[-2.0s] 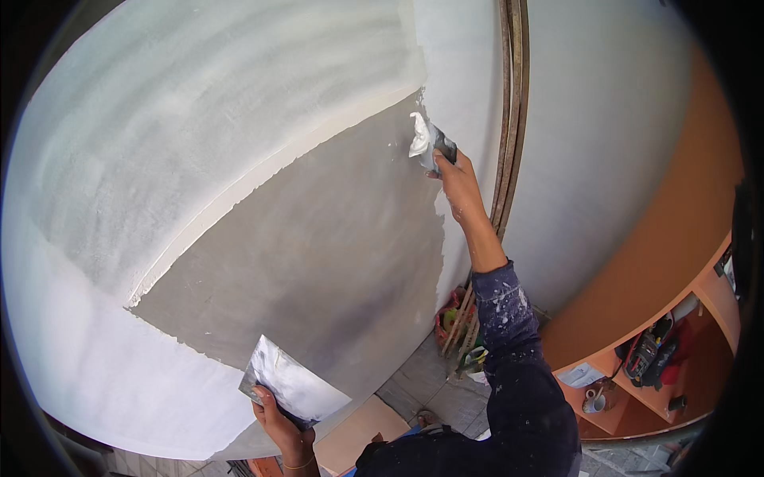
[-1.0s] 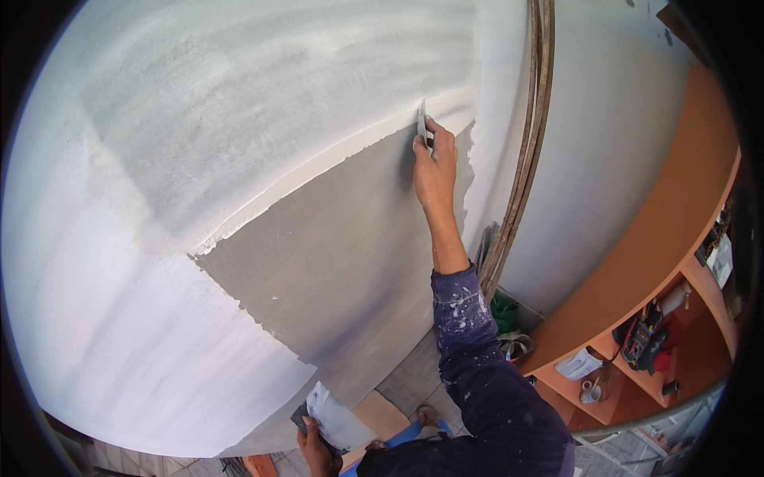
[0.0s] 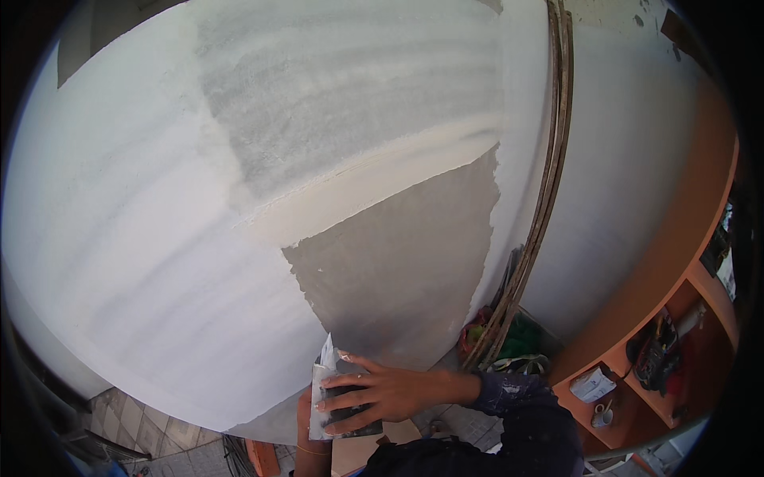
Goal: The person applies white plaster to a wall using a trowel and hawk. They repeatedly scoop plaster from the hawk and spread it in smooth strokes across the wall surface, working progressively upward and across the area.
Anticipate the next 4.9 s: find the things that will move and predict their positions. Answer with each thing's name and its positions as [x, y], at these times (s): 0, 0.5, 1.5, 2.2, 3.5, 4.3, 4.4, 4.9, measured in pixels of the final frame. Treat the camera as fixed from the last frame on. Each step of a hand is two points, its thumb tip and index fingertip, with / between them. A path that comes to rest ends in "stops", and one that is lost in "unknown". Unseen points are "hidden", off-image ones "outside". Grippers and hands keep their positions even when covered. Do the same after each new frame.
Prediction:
wide metal plaster plate (hawk): [325, 364] [365, 374] [328, 429] [323, 396] [369, 325] [351, 403] [349, 406] [320, 426]
small metal plaster scraper: [344, 403] [497, 184] [375, 171] [297, 364] [505, 185] [492, 156] [480, 162] [349, 232]
left hand: [307, 378]/[327, 368] [345, 364]/[357, 352] [307, 419]/[319, 409] [296, 385]/[318, 376] [339, 322]/[339, 316] [330, 399]/[334, 396] [326, 403]/[333, 400] [295, 425]/[304, 420]
right hand: [359, 410]/[328, 429] [496, 184]/[495, 168] [369, 186]/[374, 153] [318, 372]/[277, 365] [507, 192]/[501, 183] [492, 163]/[496, 153] [478, 171]/[482, 158] [338, 251]/[359, 214]

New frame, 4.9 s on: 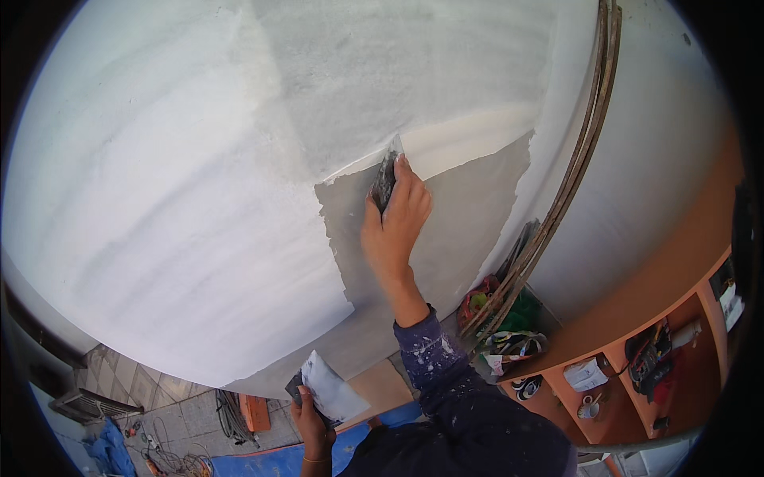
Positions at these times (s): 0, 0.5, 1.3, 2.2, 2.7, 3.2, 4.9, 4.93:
wide metal plaster plate (hawk): [326, 389] [321, 383] [376, 360] [333, 402] [328, 378] [392, 336] [344, 382] [343, 382]
small metal plaster scraper: [386, 176] [315, 332] [545, 119] [358, 183] [311, 346] [479, 280] [490, 163] [483, 167]
left hand: [300, 387]/[310, 381] [299, 372]/[314, 360] [362, 350]/[370, 342] [310, 393]/[328, 382] [302, 367]/[325, 357] [357, 320]/[373, 313] [319, 378]/[325, 375] [317, 379]/[323, 376]
right hand: [370, 196]/[400, 158] [338, 347]/[296, 340] [543, 124]/[543, 118] [351, 204]/[362, 165] [332, 355]/[291, 348] [504, 298]/[459, 294] [483, 173]/[492, 158] [475, 177]/[485, 161]

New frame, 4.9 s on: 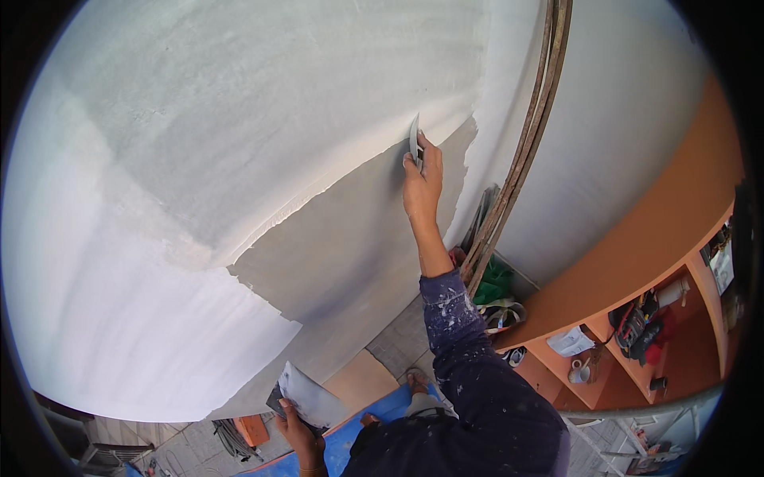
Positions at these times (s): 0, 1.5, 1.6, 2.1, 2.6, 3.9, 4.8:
wide metal plaster plate (hawk): [307, 398] [326, 374] [332, 379] [324, 398] [300, 429] [356, 262] [340, 377]
small metal plaster scraper: [417, 142] [478, 123] [488, 104] [424, 125] [242, 273] [432, 290] [474, 118]
left hand: [280, 401]/[287, 395] [299, 365]/[315, 351] [308, 372]/[322, 358] [301, 394]/[316, 379] [277, 425]/[290, 410] [336, 273]/[340, 274] [318, 380]/[322, 374]
right hand: [408, 156]/[419, 135] [476, 136]/[477, 117] [484, 114]/[487, 100] [417, 142]/[420, 117] [253, 293]/[240, 255] [459, 304]/[413, 309] [473, 129]/[474, 121]

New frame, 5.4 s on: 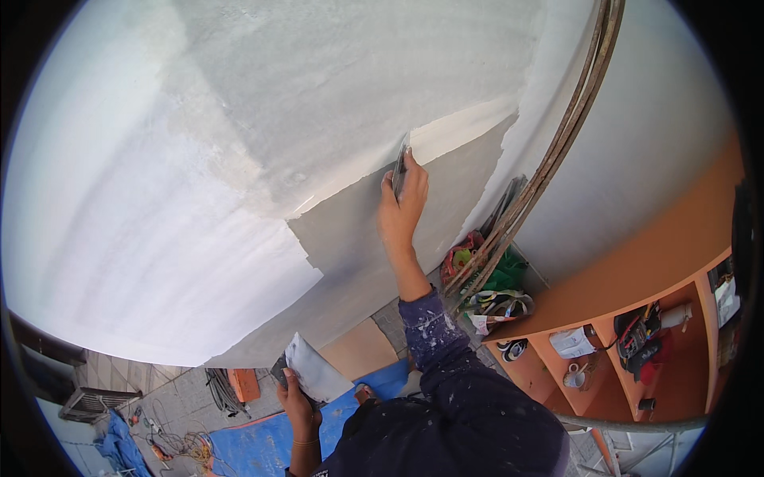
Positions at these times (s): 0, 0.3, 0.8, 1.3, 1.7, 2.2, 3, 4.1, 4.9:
wide metal plaster plate (hawk): [308, 368] [288, 384] [333, 305] [336, 332] [334, 361] [307, 386] [329, 337] [309, 374] [299, 345]
small metal plaster scraper: [400, 168] [293, 234] [350, 358] [523, 121] [499, 115] [349, 202] [352, 390] [506, 145] [373, 277]
left hand: [285, 370]/[294, 364] [264, 385]/[272, 377] [312, 327]/[332, 319] [317, 320]/[333, 312] [318, 352]/[334, 341] [287, 378]/[303, 367] [305, 339]/[333, 334] [293, 369]/[304, 364] [273, 337]/[286, 327]
right hand: [385, 178]/[408, 152] [287, 254]/[302, 215] [369, 363]/[338, 378] [519, 131]/[522, 118] [497, 125]/[499, 108] [344, 216]/[348, 182] [365, 394]/[331, 409] [497, 149]/[503, 142] [394, 296]/[355, 281]

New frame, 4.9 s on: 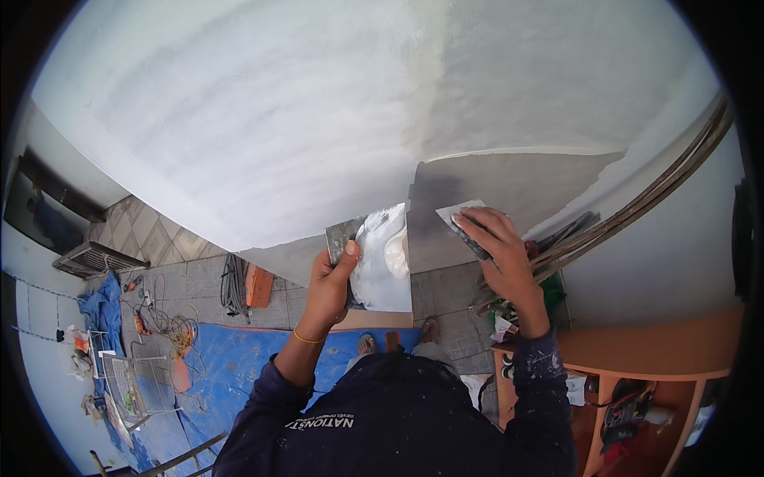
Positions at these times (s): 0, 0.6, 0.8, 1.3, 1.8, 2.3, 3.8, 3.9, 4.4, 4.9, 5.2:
wide metal plaster plate (hawk): [372, 261] [383, 150] [410, 247] [407, 287] [396, 295] [355, 301] [396, 292] [391, 294] [354, 306] [321, 307] [375, 271]
small metal plaster scraper: [469, 228] [536, 222] [588, 197] [621, 164] [601, 160] [492, 170] [623, 156] [620, 158] [519, 167] [373, 202] [412, 302]
left hand: [352, 242]/[366, 240] [342, 145]/[339, 131] [386, 226]/[387, 221] [393, 271]/[392, 266] [378, 280]/[382, 279] [335, 289]/[343, 286] [388, 271]/[402, 268] [382, 274]/[398, 270] [340, 287]/[359, 283] [306, 292]/[324, 286] [353, 255]/[382, 254]
right hand: [477, 255]/[454, 223] [534, 235]/[538, 210] [588, 199]/[583, 194] [621, 167]/[619, 162] [597, 165]/[603, 158] [476, 172]/[499, 162] [618, 163]/[621, 157] [614, 163]/[618, 155] [507, 176]/[523, 156] [377, 221]/[379, 187] [403, 323]/[382, 318]

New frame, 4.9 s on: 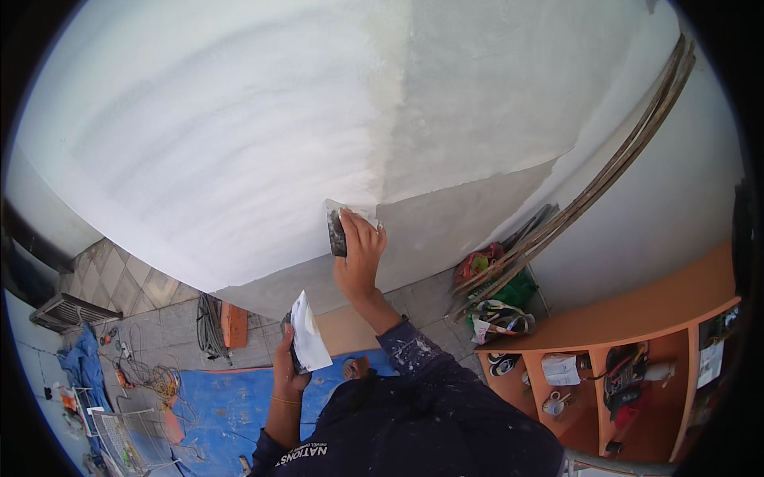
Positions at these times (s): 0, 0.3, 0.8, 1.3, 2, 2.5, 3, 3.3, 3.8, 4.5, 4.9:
wide metal plaster plate (hawk): [306, 336] [355, 291] [425, 259] [456, 176] [396, 293] [362, 309] [312, 334] [300, 337] [388, 286] [382, 314] [346, 328]
small metal plaster scraper: [343, 227] [397, 314] [520, 231] [515, 231] [568, 155] [534, 165] [422, 203] [345, 234] [436, 270] [567, 151] [491, 177]
left hand: [288, 323]/[305, 315] [331, 279]/[359, 275] [412, 241]/[418, 244] [448, 173]/[438, 173] [382, 282]/[381, 280] [346, 299]/[350, 298] [295, 326]/[301, 321] [281, 330]/[287, 324] [374, 268]/[390, 274] [372, 296]/[383, 292] [333, 313]/[347, 306]
right hand: [348, 245]/[347, 211] [392, 336]/[373, 333] [528, 255]/[498, 231] [529, 250]/[515, 226] [566, 162]/[567, 156] [527, 174]/[533, 162] [408, 209]/[428, 194] [340, 247]/[357, 222] [443, 289]/[426, 280] [562, 158]/[566, 149] [481, 186]/[494, 168]

